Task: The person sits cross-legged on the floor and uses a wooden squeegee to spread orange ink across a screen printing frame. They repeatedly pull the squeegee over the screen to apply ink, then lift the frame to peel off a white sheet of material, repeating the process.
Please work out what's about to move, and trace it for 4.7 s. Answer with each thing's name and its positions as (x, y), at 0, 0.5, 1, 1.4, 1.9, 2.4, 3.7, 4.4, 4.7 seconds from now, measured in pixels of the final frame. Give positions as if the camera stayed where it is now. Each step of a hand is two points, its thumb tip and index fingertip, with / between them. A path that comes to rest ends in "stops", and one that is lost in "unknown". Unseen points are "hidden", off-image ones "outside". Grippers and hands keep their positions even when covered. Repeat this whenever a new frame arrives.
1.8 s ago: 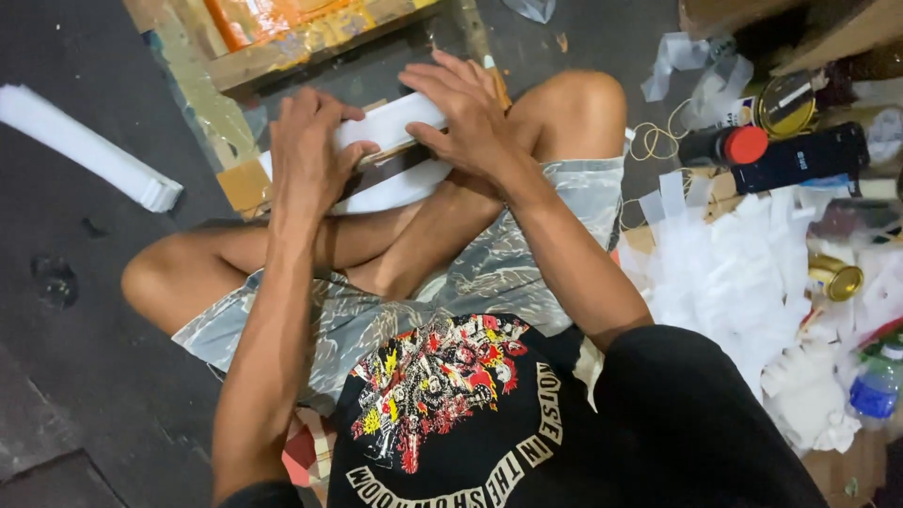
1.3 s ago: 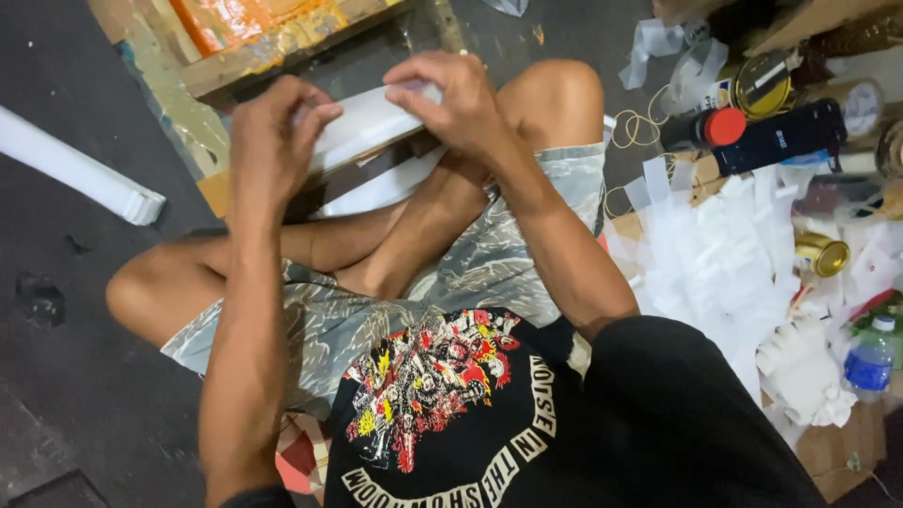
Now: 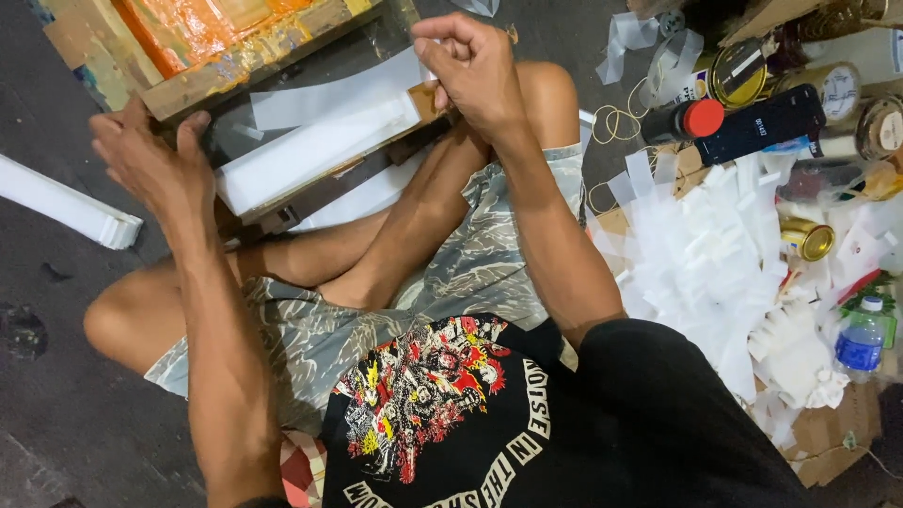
single translucent white strip: (341, 93) (252, 51) outside outside outside outside outside outside outside
left hand: (189, 116)/(136, 76) outside outside outside outside outside outside outside outside
right hand: (418, 42)/(412, 38) (345, 59)/(341, 20) (295, 89)/(284, 44) (287, 86)/(278, 40) (291, 72)/(266, 37) (289, 66)/(262, 30) (288, 66)/(274, 24) (281, 66)/(267, 23) (288, 82)/(269, 37)

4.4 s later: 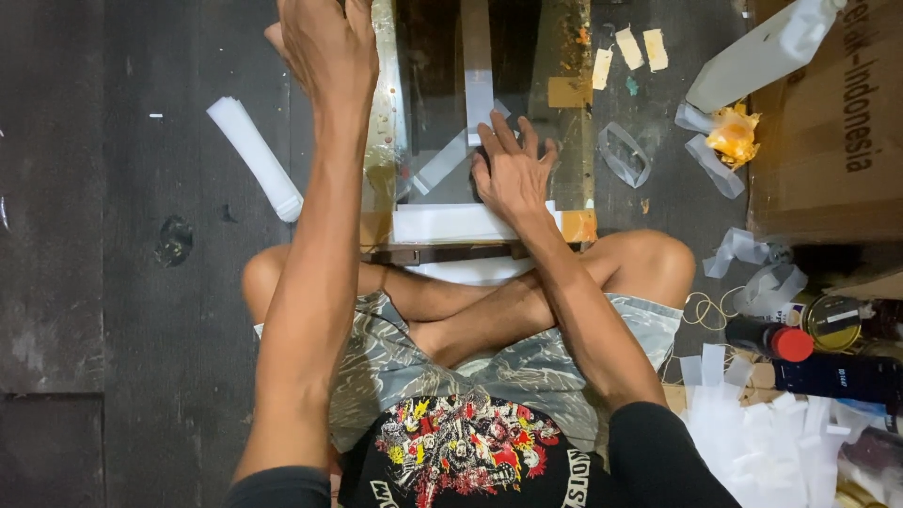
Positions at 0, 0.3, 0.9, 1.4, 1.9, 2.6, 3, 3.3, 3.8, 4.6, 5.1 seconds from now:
wooden screen printing frame with orange ink: hidden hidden hidden hidden (480, 22) (479, 37) (478, 41) (477, 39) (478, 55) (477, 37) (475, 39)
wooden squeegee: hidden hidden hidden hidden (579, 36) (563, 83) (490, 7) (479, 36) (476, 118) (480, 119) (484, 47)
single translucent white strip: (478, 71) (478, 69) (478, 69) (478, 68) (480, 135) hidden hidden hidden hidden hidden hidden
left hand: outside outside/(348, 4) outside/(344, 1) outside (409, 128)/(385, 108) (427, 113)/(388, 99) (414, 74)/(387, 64) (410, 76)/(387, 67) (409, 78)/(383, 66) (409, 80)/(385, 70) (448, 75)/(456, 41)
right hand: (478, 158)/(482, 129) (475, 169)/(480, 137) (471, 174)/(477, 144) (477, 156)/(478, 143) (475, 165)/(469, 161) (554, 99)/(605, 77) (491, 20)/(483, 10) (485, 45)/(465, 33) (492, 126)/(478, 131) (481, 125)/(467, 124) (505, 44)/(494, 29)

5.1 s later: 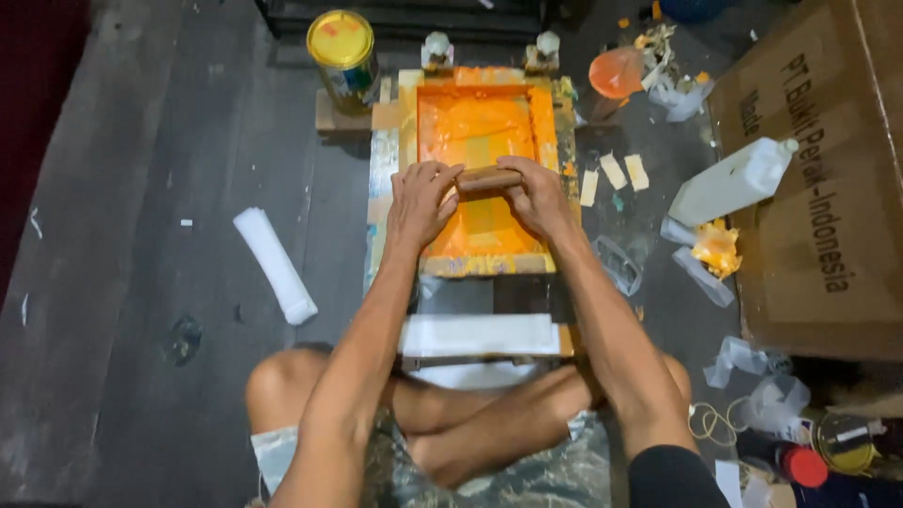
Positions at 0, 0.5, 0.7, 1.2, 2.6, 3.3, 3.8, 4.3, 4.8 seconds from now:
wooden screen printing frame with orange ink: (480, 169) (476, 170) (479, 189) (478, 171) (479, 165) (479, 164) (480, 182) (481, 167) (479, 178)
wooden squeegee: (488, 179) (480, 162) (483, 202) (484, 217) (484, 213) (478, 171) (486, 231) (480, 141) (483, 203)
left hand: (456, 197)/(463, 170) (448, 166)/(454, 156) (445, 204)/(456, 194) (449, 221)/(455, 206) (447, 215)/(458, 200) (442, 173)/(452, 161) (452, 234)/(450, 237) (445, 148)/(453, 135) (446, 207)/(454, 200)
right hand: (506, 177)/(496, 167) (494, 162)/(488, 155) (497, 201)/(494, 196) (512, 212)/(497, 203) (513, 209)/(500, 198) (500, 173)/(493, 166) (509, 231)/(499, 227) (513, 146)/(496, 136) (492, 208)/(496, 201)

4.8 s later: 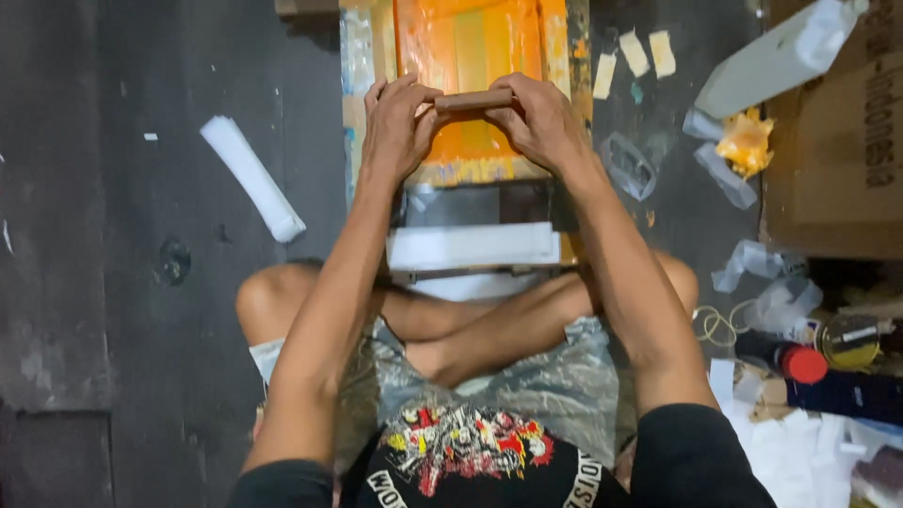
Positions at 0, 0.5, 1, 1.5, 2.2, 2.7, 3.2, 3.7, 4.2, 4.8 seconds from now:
wooden screen printing frame with orange ink: (470, 71) (471, 52) (474, 53) (473, 83) (474, 50) (472, 85) (471, 51) (475, 46) (472, 78) (472, 51)
wooden squeegee: (474, 102) (475, 117) (471, 22) (476, 130) (473, 20) (475, 110) (479, 101) (473, 14) (475, 122) (470, 45)
left hand: (433, 109)/(442, 99) (432, 124)/(444, 109) (427, 24)/(438, 16) (439, 142)/(443, 132) (432, 23)/(439, 21) (434, 115)/(444, 108) (440, 111)/(446, 98) (436, 17)/(440, 8) (432, 134)/(444, 119) (430, 57)/(438, 43)
right hand: (486, 108)/(490, 98) (498, 115)/(489, 100) (492, 24)/(488, 7) (492, 139)/(495, 129) (495, 20)/(491, 6) (490, 113)/(492, 105) (507, 96)/(492, 87) (493, 13)/(487, 9) (495, 125)/(493, 117) (510, 45)/(487, 28)

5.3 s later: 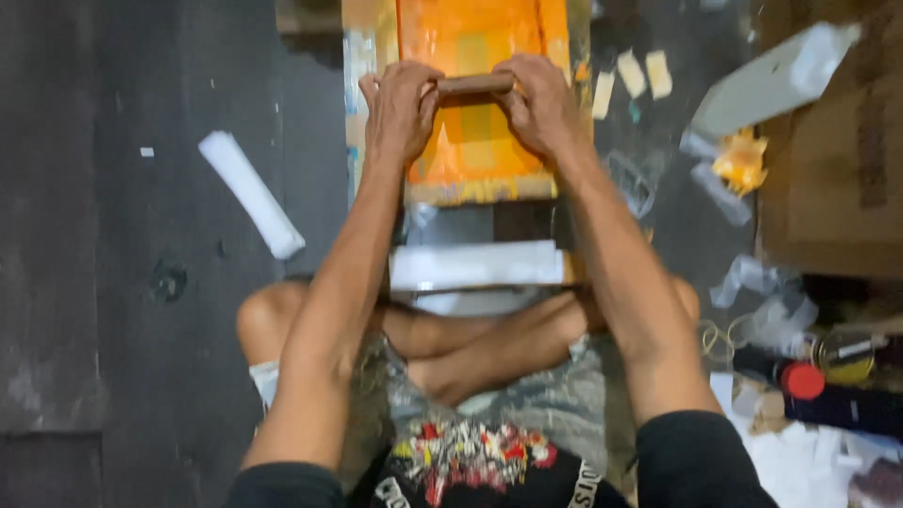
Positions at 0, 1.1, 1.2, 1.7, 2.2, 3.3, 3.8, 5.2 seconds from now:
wooden screen printing frame with orange ink: (474, 85) (474, 75) (474, 76) (474, 115) (477, 72) (474, 76) (474, 67) (474, 67)
wooden squeegee: (474, 85) (472, 39) (472, 46) (480, 163) (472, 62) (481, 139) (474, 37) (473, 32)
left hand: (435, 86)/(442, 84) (431, 46)/(440, 33) (432, 54)/(440, 42) (440, 169)/(448, 157) (435, 72)/(442, 56) (440, 143)/(449, 133) (435, 42)/(441, 31) (432, 40)/(442, 28)
right hand: (496, 85)/(496, 76) (501, 44)/(492, 30) (501, 48)/(493, 41) (501, 172)/(501, 151) (510, 67)/(495, 48) (519, 137)/(503, 125) (504, 47)/(497, 28) (505, 36)/(495, 25)

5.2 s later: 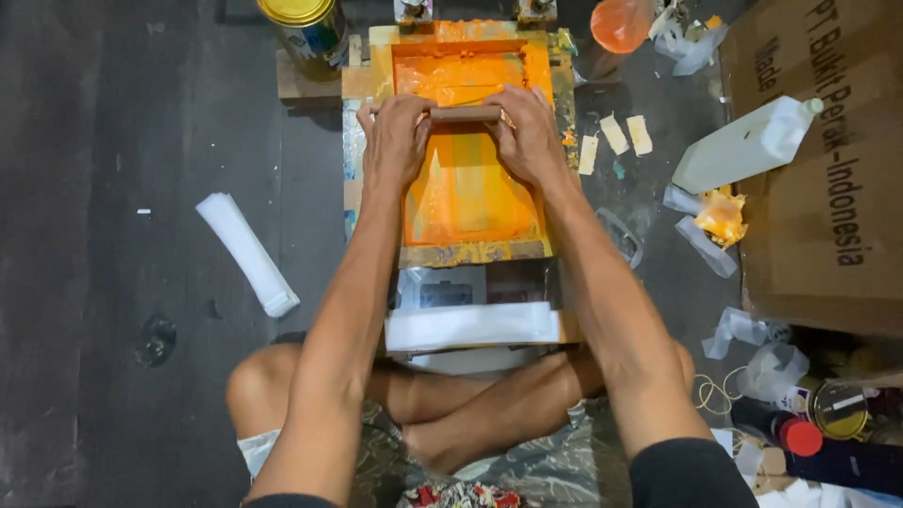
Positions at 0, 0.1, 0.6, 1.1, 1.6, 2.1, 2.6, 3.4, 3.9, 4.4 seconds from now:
wooden screen printing frame with orange ink: (466, 144) (466, 142) (469, 193) (464, 144) (465, 147) (466, 176) (473, 176) (470, 178) (470, 178) (471, 170)
wooden squeegee: (464, 114) (464, 122) (475, 223) (464, 129) (467, 145) (473, 227) (549, 192) stops
left hand: (425, 119)/(435, 108) (427, 128)/(434, 117) (433, 229)/(441, 222) (425, 135)/(435, 123) (426, 154)/(437, 146) (436, 233)/(437, 226) (434, 203)/(424, 178) (429, 204)/(417, 176) (378, 237)/(368, 210) (398, 256)/(372, 229)
right hand: (494, 117)/(485, 108) (492, 122)/(486, 117) (500, 225)/(495, 212) (498, 134)/(484, 123) (495, 148)/(488, 137) (489, 240)/(495, 218) (555, 202)/(565, 191) (581, 220)/(579, 210) (596, 236)/(574, 244) (602, 239)/(580, 235)

